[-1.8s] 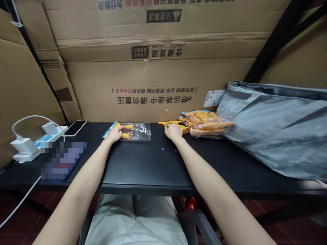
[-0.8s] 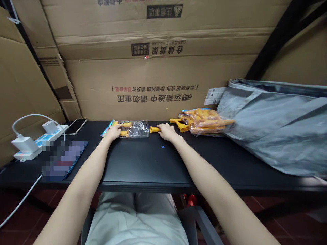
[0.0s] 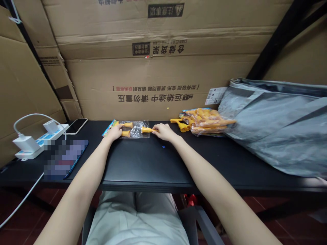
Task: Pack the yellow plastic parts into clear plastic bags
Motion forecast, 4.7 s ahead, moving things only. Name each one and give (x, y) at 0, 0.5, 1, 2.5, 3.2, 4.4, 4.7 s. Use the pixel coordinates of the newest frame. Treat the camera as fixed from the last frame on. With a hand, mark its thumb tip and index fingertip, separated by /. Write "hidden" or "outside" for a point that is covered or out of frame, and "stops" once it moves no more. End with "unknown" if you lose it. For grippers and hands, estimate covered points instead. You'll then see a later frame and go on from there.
clear plastic bag with blue header: (129, 129) (134, 133) (135, 135) (137, 135) (138, 135) (140, 135) (141, 135)
yellow plastic part: (148, 130) (148, 129) (147, 129) (144, 134) (143, 131) (139, 129) (139, 129)
left hand: (120, 130)/(124, 126) (126, 133)/(131, 126) (126, 134)/(133, 129) (124, 130)/(125, 125) (123, 127)/(124, 124) (128, 132)/(127, 129) (129, 131)/(126, 133)
right hand: (153, 132)/(153, 132) (153, 131)/(152, 131) (151, 131)/(151, 131) (148, 135)/(145, 130) (145, 136)/(144, 133) (142, 136)/(144, 132) (142, 136)/(144, 132)

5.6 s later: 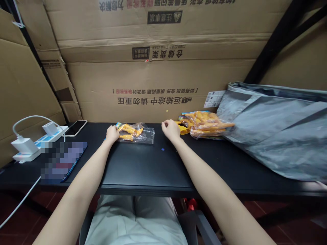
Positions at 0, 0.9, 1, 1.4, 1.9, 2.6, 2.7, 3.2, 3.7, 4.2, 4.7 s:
yellow plastic part: (184, 130) (177, 127) (174, 127) (158, 131) (156, 133) (143, 133) (142, 133) (140, 134) (134, 136) stops
yellow plastic part: (179, 123) (175, 124) (174, 123) (171, 127) (169, 130) stops
left hand: (117, 131)/(118, 130) (125, 130)/(125, 126) (126, 130)/(125, 126) (125, 130)/(126, 126) (125, 130)/(125, 126) (127, 131)/(126, 126) (127, 131)/(127, 127) (130, 129)/(131, 126) (127, 124)/(129, 127) (126, 124)/(128, 128) (125, 132)/(123, 128)
right hand: (163, 124)/(162, 126) (172, 129)/(178, 127) (169, 128)/(175, 127) (161, 130)/(159, 129) (161, 133)/(154, 131) (148, 134)/(145, 134) (146, 135)/(144, 134) (144, 137)/(144, 139) (144, 137)/(141, 136) (144, 145)/(139, 139) (143, 142)/(140, 135)

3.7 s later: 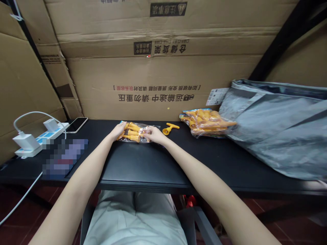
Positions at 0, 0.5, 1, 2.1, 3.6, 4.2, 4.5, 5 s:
yellow plastic part: (170, 128) (170, 128) (170, 128) (167, 130) (142, 135) (145, 136) (146, 136) (142, 136)
left hand: (128, 121)/(130, 124) (127, 121)/(128, 125) (125, 130)/(123, 125) (124, 131)/(122, 131) (126, 128)/(124, 132) (132, 129)/(126, 131) (132, 127)/(126, 131) (130, 125)/(125, 131)
right hand: (145, 135)/(142, 133) (145, 142)/(140, 137) (143, 139)/(141, 133) (171, 131)/(167, 130) (145, 134)/(143, 135) (150, 129)/(149, 131) (147, 132)/(150, 133) (147, 136)/(147, 132)

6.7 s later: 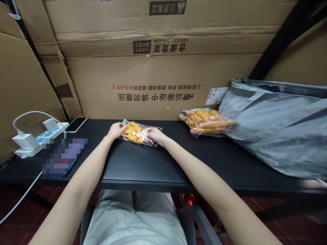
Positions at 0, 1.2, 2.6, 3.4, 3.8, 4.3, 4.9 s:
clear plastic bag with blue header: (139, 133) (141, 139) (136, 144) (139, 146) stops
left hand: (127, 125)/(124, 129) (131, 125)/(129, 134) (128, 127)/(124, 127) (126, 131)/(127, 129) (125, 132)/(126, 131) (125, 131)/(126, 130) (132, 130)/(128, 129)
right hand: (146, 136)/(145, 134) (156, 127)/(160, 131) (148, 130)/(150, 131) (151, 132)/(152, 130) (152, 133)/(152, 132) (153, 131)/(153, 133) (146, 134)/(152, 133)

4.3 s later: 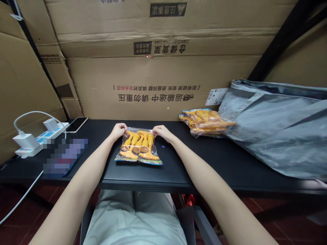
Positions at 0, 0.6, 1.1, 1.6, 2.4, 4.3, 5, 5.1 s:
clear plastic bag with blue header: (138, 146) (138, 146) (138, 147) (142, 152) (140, 150) hidden (208, 114) (206, 115)
left hand: (126, 131)/(126, 130) (133, 130)/(128, 130) (134, 128)/(131, 127) (139, 130)/(137, 129) (137, 127)/(136, 121) (122, 127)/(122, 124) stops
right hand: (153, 132)/(153, 134) (147, 135)/(153, 133) (152, 136)/(151, 133) (145, 126)/(147, 127) (142, 135)/(146, 136) unknown

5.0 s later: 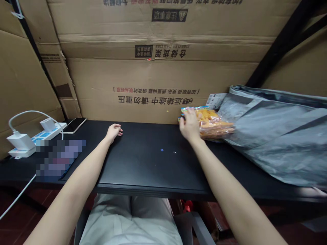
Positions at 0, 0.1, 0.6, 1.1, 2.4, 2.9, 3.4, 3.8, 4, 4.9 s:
clear plastic bag with blue header: (207, 118) (205, 119) (205, 119) (205, 119) (208, 119) (208, 119) (206, 118) (186, 109) (159, 123) (142, 129)
left hand: (122, 129)/(121, 126) (122, 130)/(122, 127) (112, 131)/(105, 125) (106, 136)/(97, 128) (110, 131)/(112, 128) (110, 131)/(112, 129) (110, 132)/(113, 130) (110, 132)/(113, 130) (110, 132)/(113, 132) (127, 133)/(128, 135)
right hand: (182, 119)/(181, 112) (169, 127)/(166, 122) (161, 136)/(158, 135) (161, 136)/(158, 135) (182, 119)/(179, 113) (193, 115)/(200, 111) (198, 111)/(198, 109) (182, 106)/(180, 104) (157, 122)/(152, 116) (146, 141)/(143, 126)

